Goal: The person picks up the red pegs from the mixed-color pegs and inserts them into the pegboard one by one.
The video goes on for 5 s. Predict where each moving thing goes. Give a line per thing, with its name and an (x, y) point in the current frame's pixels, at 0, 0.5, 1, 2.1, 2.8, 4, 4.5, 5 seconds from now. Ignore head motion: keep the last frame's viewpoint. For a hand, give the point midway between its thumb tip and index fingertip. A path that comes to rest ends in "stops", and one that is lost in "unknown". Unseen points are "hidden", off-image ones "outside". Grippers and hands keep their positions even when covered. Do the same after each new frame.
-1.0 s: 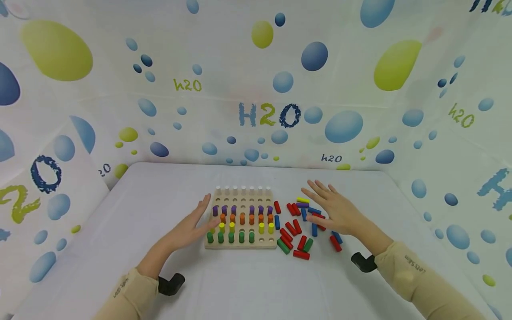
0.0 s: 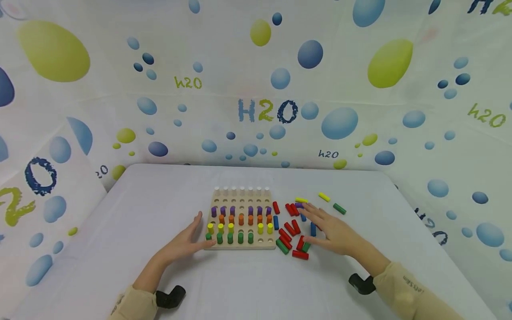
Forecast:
red wooden peg: (300, 255) (300, 255) (300, 255) (299, 255) (299, 254) (304, 245) (303, 234) (295, 227)
right hand: (295, 225) (289, 237) (286, 250) (285, 257) (284, 256) (295, 239) (294, 233) (287, 227)

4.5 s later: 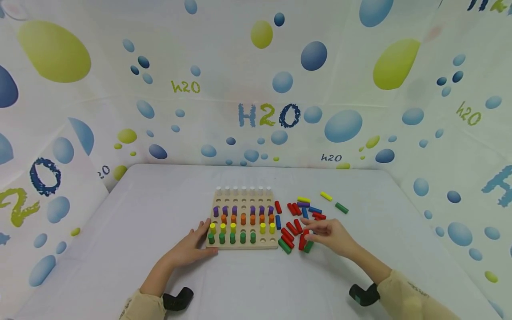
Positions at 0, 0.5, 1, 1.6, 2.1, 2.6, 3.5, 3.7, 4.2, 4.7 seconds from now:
red wooden peg: (306, 233) (298, 227) (285, 224) (269, 214) (259, 211) (248, 202) (233, 194) (230, 193) (226, 191) (221, 193)
right hand: (297, 232) (289, 226) (278, 219) (261, 210) (250, 206) (240, 198) (225, 190) (223, 189) (218, 188) (213, 190)

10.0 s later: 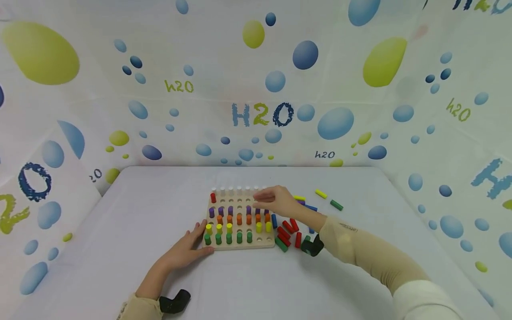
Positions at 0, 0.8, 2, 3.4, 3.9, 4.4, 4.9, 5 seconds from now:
red wooden peg: (294, 226) (294, 226) (294, 226) (292, 222) (291, 222) (292, 218) (296, 217) (297, 215)
right hand: (247, 201) (269, 203) (285, 217) (282, 225) (281, 225) (281, 223) (288, 216) (289, 213)

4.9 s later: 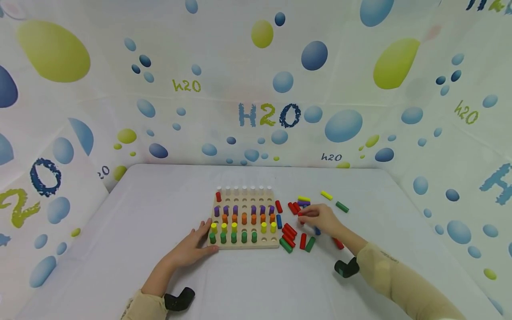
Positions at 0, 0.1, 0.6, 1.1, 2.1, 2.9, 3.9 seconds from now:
red wooden peg: (302, 218) (302, 216) (300, 213) (287, 209) (262, 204) (242, 201) (229, 195)
right hand: (293, 216) (295, 214) (295, 211) (280, 206) (255, 201) (235, 198) (222, 192)

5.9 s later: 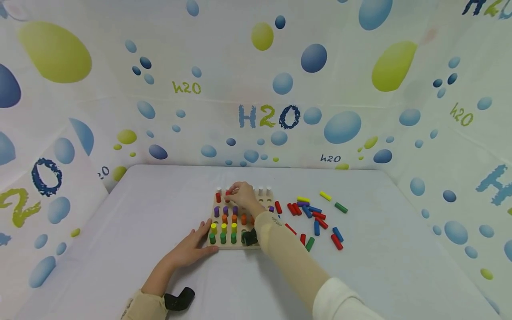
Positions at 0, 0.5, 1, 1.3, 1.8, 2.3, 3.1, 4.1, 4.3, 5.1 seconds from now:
right hand: (220, 196) (219, 196) (223, 195) (225, 194) (230, 196) (236, 197) (246, 203) (268, 207) (272, 208) (279, 219)

